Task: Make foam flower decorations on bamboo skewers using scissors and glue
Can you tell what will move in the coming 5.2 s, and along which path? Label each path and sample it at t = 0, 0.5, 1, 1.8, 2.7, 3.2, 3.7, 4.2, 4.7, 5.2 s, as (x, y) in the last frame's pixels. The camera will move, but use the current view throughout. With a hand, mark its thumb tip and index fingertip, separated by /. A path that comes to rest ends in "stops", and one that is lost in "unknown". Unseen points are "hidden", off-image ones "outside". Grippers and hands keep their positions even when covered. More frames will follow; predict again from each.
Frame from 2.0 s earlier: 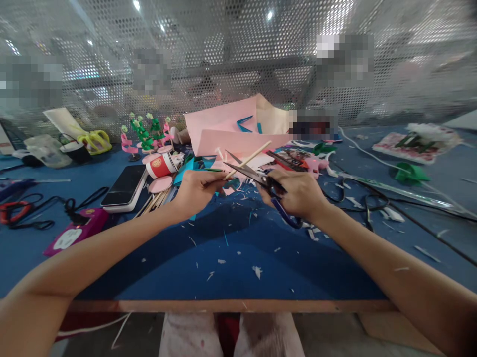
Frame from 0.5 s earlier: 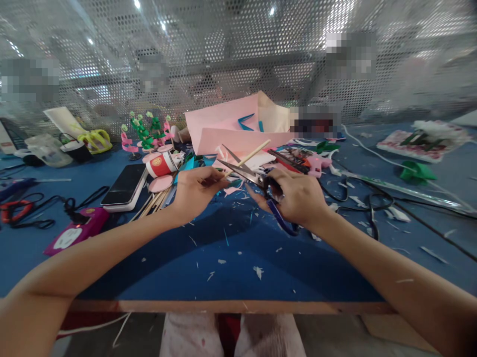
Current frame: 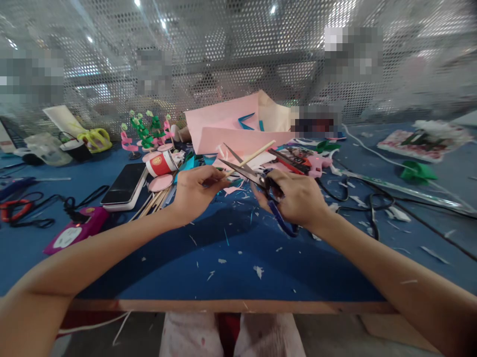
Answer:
bamboo skewer with green end: (244, 163) (238, 159) (243, 161) (246, 165) (244, 166) (242, 166) (246, 170) (248, 171) (248, 173) (240, 162)
left hand: (229, 180)/(225, 182) (221, 177)/(232, 176) (224, 180)/(240, 178) (225, 182)/(237, 178) (230, 185)/(231, 180) (229, 184)/(237, 183) (228, 183)/(236, 182) (231, 185)/(235, 184) (231, 185)/(233, 188) (228, 180)/(236, 181)

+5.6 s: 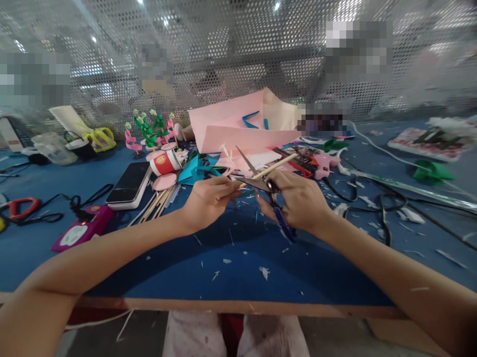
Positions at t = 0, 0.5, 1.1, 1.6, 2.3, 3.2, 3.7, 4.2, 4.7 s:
large blue-handled scissors: (270, 191) (268, 191) (278, 187) (280, 197) (286, 193) (281, 193) stops
bamboo skewer with green end: (257, 177) (243, 169) (250, 173) (251, 175) (254, 167) (253, 168) (245, 161) (249, 164) (252, 167)
left hand: (239, 190)/(244, 190) (230, 188)/(238, 180) (231, 188)/(239, 183) (234, 192)/(242, 187) (239, 186)/(240, 193) (234, 183)/(234, 193) (229, 175)/(229, 187) (229, 176)/(233, 182) (231, 179)/(234, 184)
right hand: (260, 195)/(266, 191) (258, 190)/(258, 191) (251, 188)/(264, 197) (252, 201)/(259, 193) (256, 191)/(264, 210) unknown

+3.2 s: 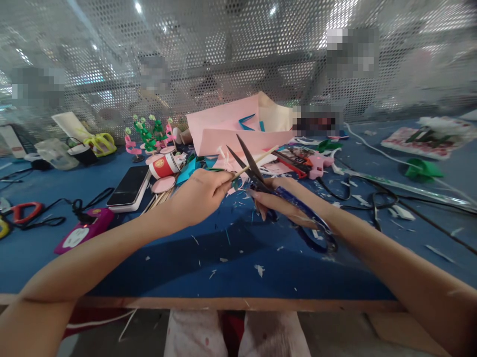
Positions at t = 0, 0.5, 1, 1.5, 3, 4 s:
left hand: (228, 184)/(228, 194) (224, 177)/(224, 188) (224, 178)/(228, 183) (226, 181)/(229, 185) (225, 183)/(231, 181) (221, 184)/(230, 179)

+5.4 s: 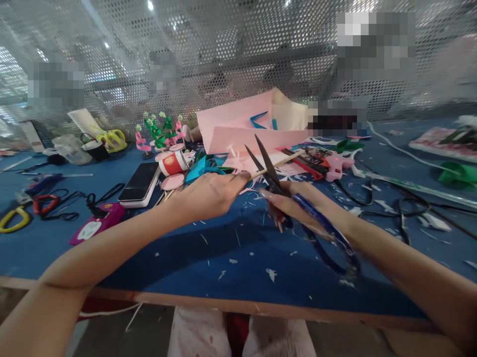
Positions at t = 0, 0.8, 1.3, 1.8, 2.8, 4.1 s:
large blue-handled scissors: (289, 198) (286, 198) (285, 192) (284, 185) (277, 191) hidden
bamboo skewer with green end: (262, 172) (262, 171) (257, 168) (249, 167) (243, 162) (254, 166)
left hand: (232, 188)/(247, 177) (231, 186)/(244, 176) (226, 184)/(239, 175) (223, 185)/(235, 177) (225, 178)/(231, 174) (229, 183)/(236, 176)

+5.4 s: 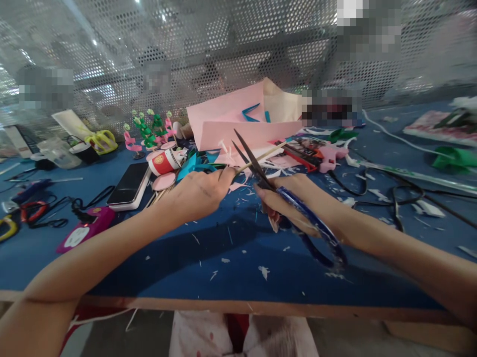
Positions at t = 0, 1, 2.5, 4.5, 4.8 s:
bamboo skewer with green end: (248, 166) (257, 155) (261, 163) (260, 163) (257, 155)
left hand: (216, 183)/(225, 175) (223, 174)/(216, 175) (234, 184)/(224, 201) (227, 186)/(233, 172) (222, 181)/(230, 168)
right hand: (254, 196)/(271, 214) (265, 183)/(277, 202) (263, 186)/(266, 190) (260, 186)/(263, 195) (259, 181)/(263, 193)

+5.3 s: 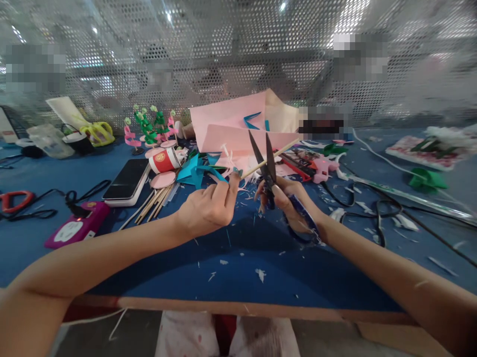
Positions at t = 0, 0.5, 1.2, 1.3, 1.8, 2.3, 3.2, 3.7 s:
bamboo skewer with green end: (262, 165) (262, 169) (260, 162) (258, 162) (250, 159) (255, 161) (263, 163) (260, 166)
left hand: (228, 190)/(240, 175) (228, 192)/(238, 178) (229, 185)/(235, 173) (230, 184)/(233, 172) (226, 179)/(230, 166) (228, 182)/(233, 168) (233, 183)/(237, 169) (229, 186)/(237, 172)
right hand: (266, 189)/(263, 202) (259, 193)/(264, 200) (254, 197)/(264, 195) (253, 195)/(264, 196) (250, 180)/(259, 193) (253, 183)/(262, 193) (260, 185)/(265, 199) (256, 186)/(264, 198)

